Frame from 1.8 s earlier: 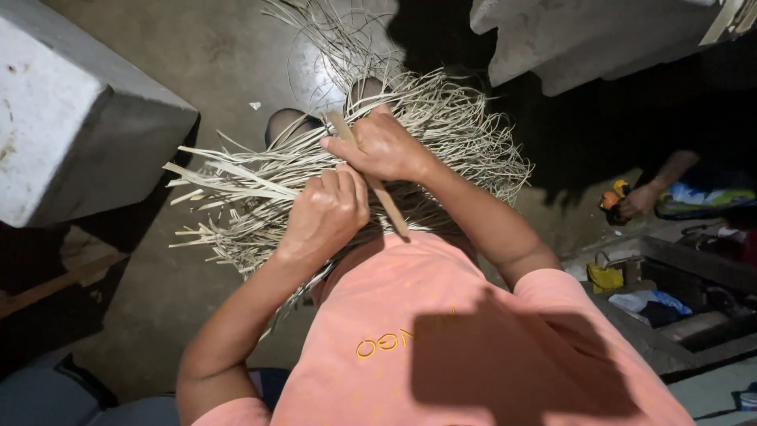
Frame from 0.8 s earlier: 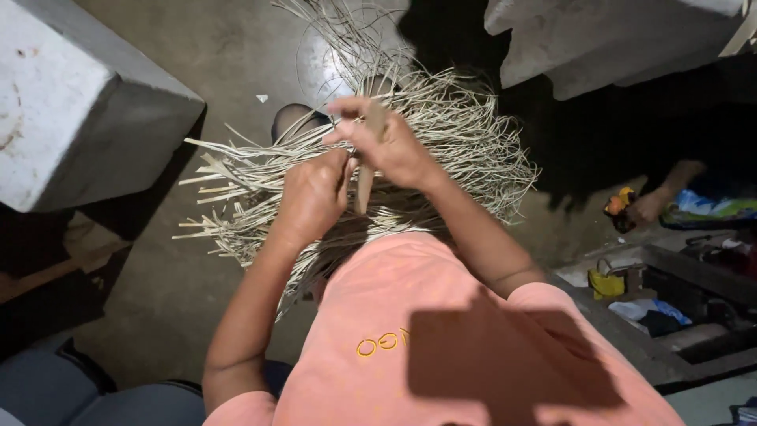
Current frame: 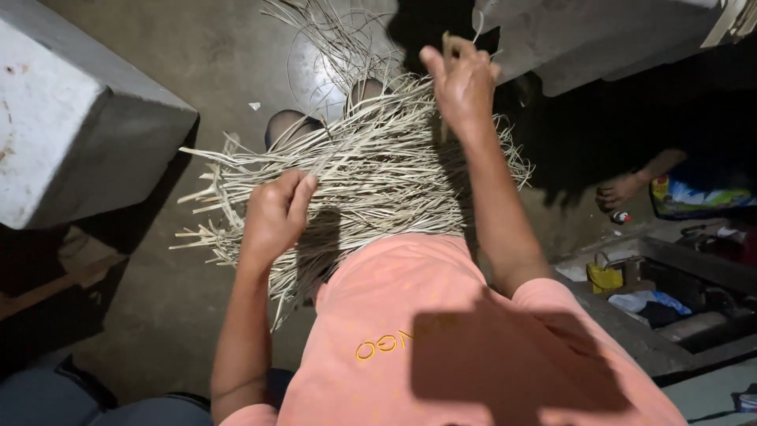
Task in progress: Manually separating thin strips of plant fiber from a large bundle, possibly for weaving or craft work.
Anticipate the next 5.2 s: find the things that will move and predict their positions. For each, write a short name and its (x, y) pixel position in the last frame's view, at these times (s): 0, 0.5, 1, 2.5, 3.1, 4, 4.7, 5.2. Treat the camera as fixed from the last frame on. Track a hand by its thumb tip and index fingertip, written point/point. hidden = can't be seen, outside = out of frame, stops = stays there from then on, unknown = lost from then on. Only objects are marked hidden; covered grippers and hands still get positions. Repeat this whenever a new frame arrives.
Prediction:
flat wooden scraping stick: (446, 88) (346, 162) (439, 76) (356, 182) (350, 146) (376, 131) (365, 149) (455, 74)
small bunch of pale fiber strips: (337, 151) (330, 169) (323, 139) (330, 183) (331, 172) (354, 141) (339, 143) (370, 179)
left hand: (314, 183)/(312, 195) (333, 179)/(325, 185) (304, 168)/(309, 184) (335, 190)/(334, 197) (326, 193)/(319, 217) (357, 155)/(346, 171) (347, 161)/(351, 164) (350, 205)/(349, 216)
right hand: (426, 45)/(443, 59) (313, 138)/(323, 155) (418, 50)/(400, 61) (322, 167)/(323, 156) (311, 105)/(329, 123) (347, 95)/(360, 112) (329, 119)/(347, 135) (443, 19)/(454, 59)

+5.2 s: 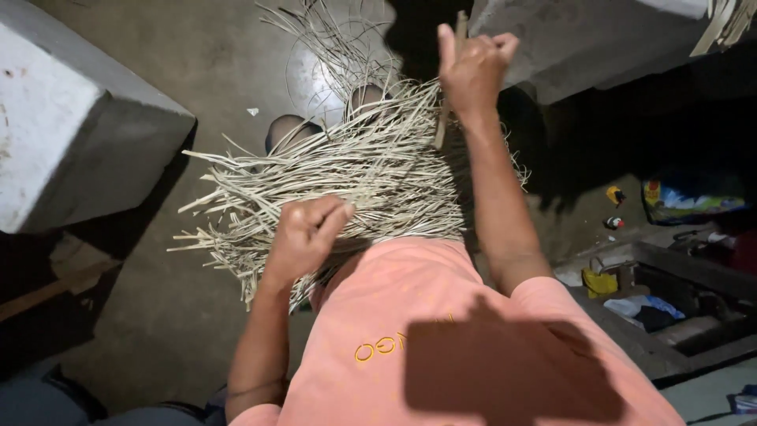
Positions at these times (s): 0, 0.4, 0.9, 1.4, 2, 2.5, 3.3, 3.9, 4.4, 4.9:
flat wooden scraping stick: (451, 80) (370, 167) (459, 70) (363, 168) (464, 70) (368, 153) (367, 171) (429, 108) (378, 130) (412, 128)
small bunch of pale fiber strips: (369, 183) (349, 171) (361, 138) (342, 162) (335, 154) (350, 177) (349, 186) (352, 167) (360, 171) (344, 152)
left hand: (350, 208)/(348, 219) (354, 180)/(353, 190) (332, 188)/(335, 202) (347, 172)/(347, 181) (324, 201)/(329, 211) (338, 178)/(344, 185) (341, 191)/(350, 198) (342, 203)/(344, 208) (356, 197)/(358, 209) (327, 190)/(337, 196)
right hand: (438, 28)/(449, 66) (330, 138)/(352, 151) (449, 18)/(458, 47) (330, 134)/(353, 148) (455, 21)/(462, 53) (342, 124)/(353, 158) (336, 150)/(349, 171) (417, 80)/(405, 98) (347, 100)/(364, 109) (404, 96)/(394, 101)

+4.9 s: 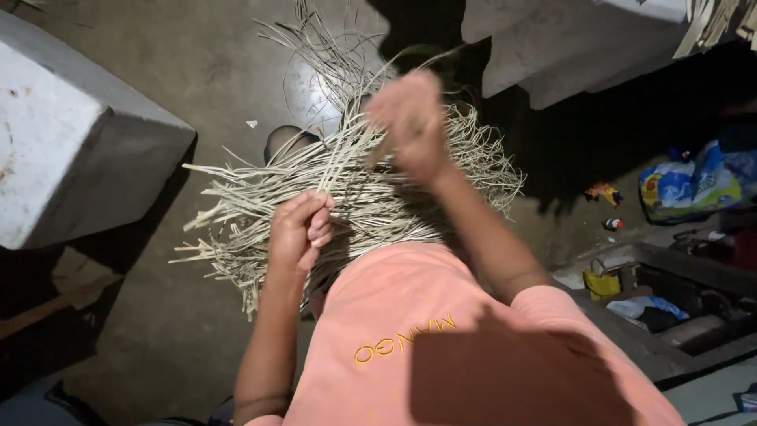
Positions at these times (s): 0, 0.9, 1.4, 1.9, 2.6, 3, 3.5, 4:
flat wooden scraping stick: (401, 134) (366, 174) (347, 161) (388, 132) (396, 158) (412, 147) (392, 162) (430, 131)
small bunch of pale fiber strips: (336, 160) (329, 197) (330, 191) (334, 142) (378, 160) (369, 136) (369, 150) (373, 136)
left hand: (320, 197)/(329, 203) (326, 212)/(326, 217) (324, 214)/(318, 231) (266, 194)/(252, 167) (368, 180)/(375, 189) (355, 165)/(365, 170) (360, 160)/(374, 171) (362, 161)/(374, 170)
right hand: (391, 103)/(382, 107) (339, 161)/(336, 150) (322, 136)/(325, 135) (362, 90)/(366, 91) (369, 128)/(375, 135) (398, 119)/(388, 119) (355, 142)/(369, 162) (408, 96)/(400, 120)

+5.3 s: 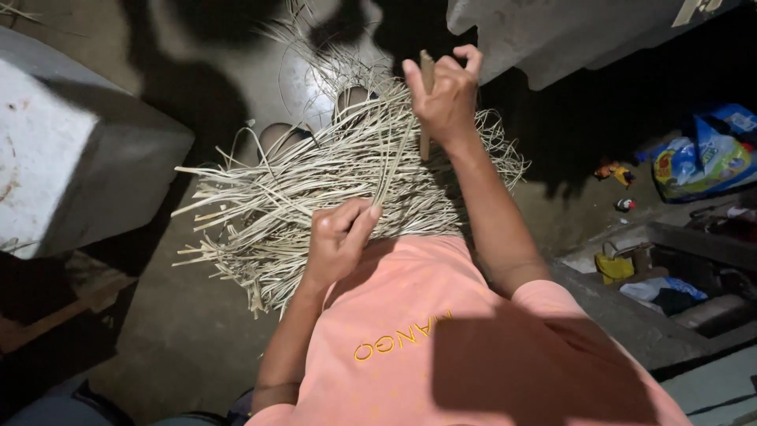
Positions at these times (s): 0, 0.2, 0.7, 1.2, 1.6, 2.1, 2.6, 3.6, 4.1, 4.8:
flat wooden scraping stick: (426, 106) (448, 98) (364, 153) (402, 126) (487, 87) (372, 172) (441, 64) (382, 133) (457, 99) (415, 131)
small bunch of pale fiber strips: (388, 172) (373, 213) (355, 179) (386, 180) (263, 215) (345, 183) (383, 164) (370, 189) (309, 169) (378, 190)
left hand: (375, 211)/(377, 218) (343, 251)/(349, 252) (356, 184)/(355, 193) (373, 220)/(379, 218) (255, 252)/(268, 246) (338, 194)/(350, 199) (350, 240)/(363, 249) (362, 237)/(368, 234) (292, 219)/(304, 220) (356, 225)/(367, 234)
right hand: (411, 62)/(416, 94) (448, 50)/(442, 84) (351, 156)/(357, 165) (381, 84)/(391, 120) (480, 40)/(477, 64) (336, 154)/(345, 171) (422, 39)/(417, 72) (359, 91)/(359, 110) (481, 69)/(439, 71) (396, 102)/(413, 118)

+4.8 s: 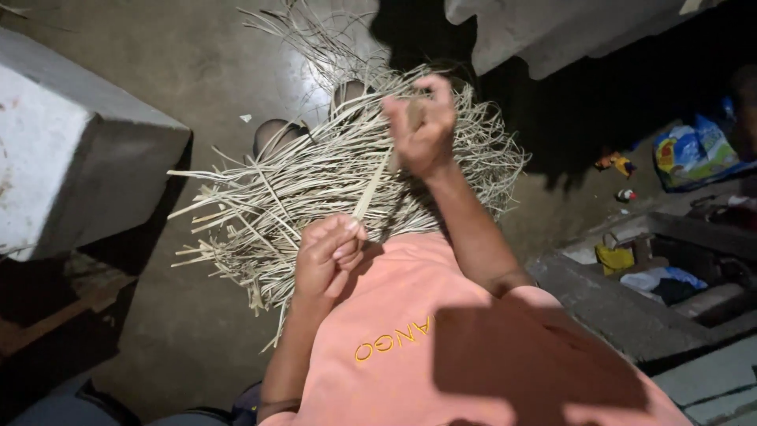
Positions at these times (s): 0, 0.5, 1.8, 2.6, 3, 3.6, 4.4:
flat wooden scraping stick: (408, 128) (482, 145) (388, 179) (470, 116) (378, 186) (437, 131) (400, 109)
small bunch of pale fiber strips: (373, 189) (394, 195) (369, 193) (340, 182) (365, 203) (275, 178) (348, 103)
left hand: (351, 225)/(363, 234) (370, 230)/(377, 234) (362, 201)/(369, 205) (325, 235)/(329, 228) (362, 212)/(367, 222) (270, 205)/(278, 198) (280, 147)/(285, 145)
right hand: (387, 99)/(406, 115) (487, 112)/(467, 114) (366, 156)/(380, 188) (476, 74)/(453, 109) (347, 154)/(372, 173) (415, 99)/(398, 117) (382, 79)/(372, 84)

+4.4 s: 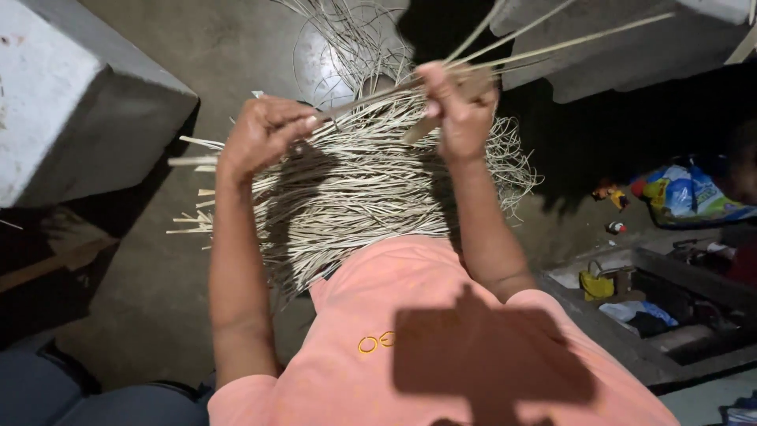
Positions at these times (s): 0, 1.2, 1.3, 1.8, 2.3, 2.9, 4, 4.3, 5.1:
flat wooden scraping stick: (450, 105) (381, 154) (361, 157) (404, 121) (374, 158) (406, 103) (377, 145) (382, 136) (496, 122)
small bunch of pale fiber strips: (396, 90) (186, 49) (247, 85) (310, 100) (267, 28) (355, 103) (336, 90) (364, 58) (271, 116)
left hand: (317, 122)/(321, 121) (165, 72)/(170, 61) (235, 79)/(244, 68) (191, 137)/(189, 132) (264, 121)/(273, 122) (308, 166)/(313, 175) (345, 106)/(359, 109) (359, 85)/(372, 102) (111, 103)/(129, 93)
right hand: (439, 72)/(427, 75) (342, 120)/(334, 124) (332, 109)/(319, 118) (406, 66)/(391, 68) (348, 128)/(363, 102) (401, 51)/(386, 55) (351, 130)/(351, 143) (367, 130)/(363, 123) (450, 125)/(438, 126)

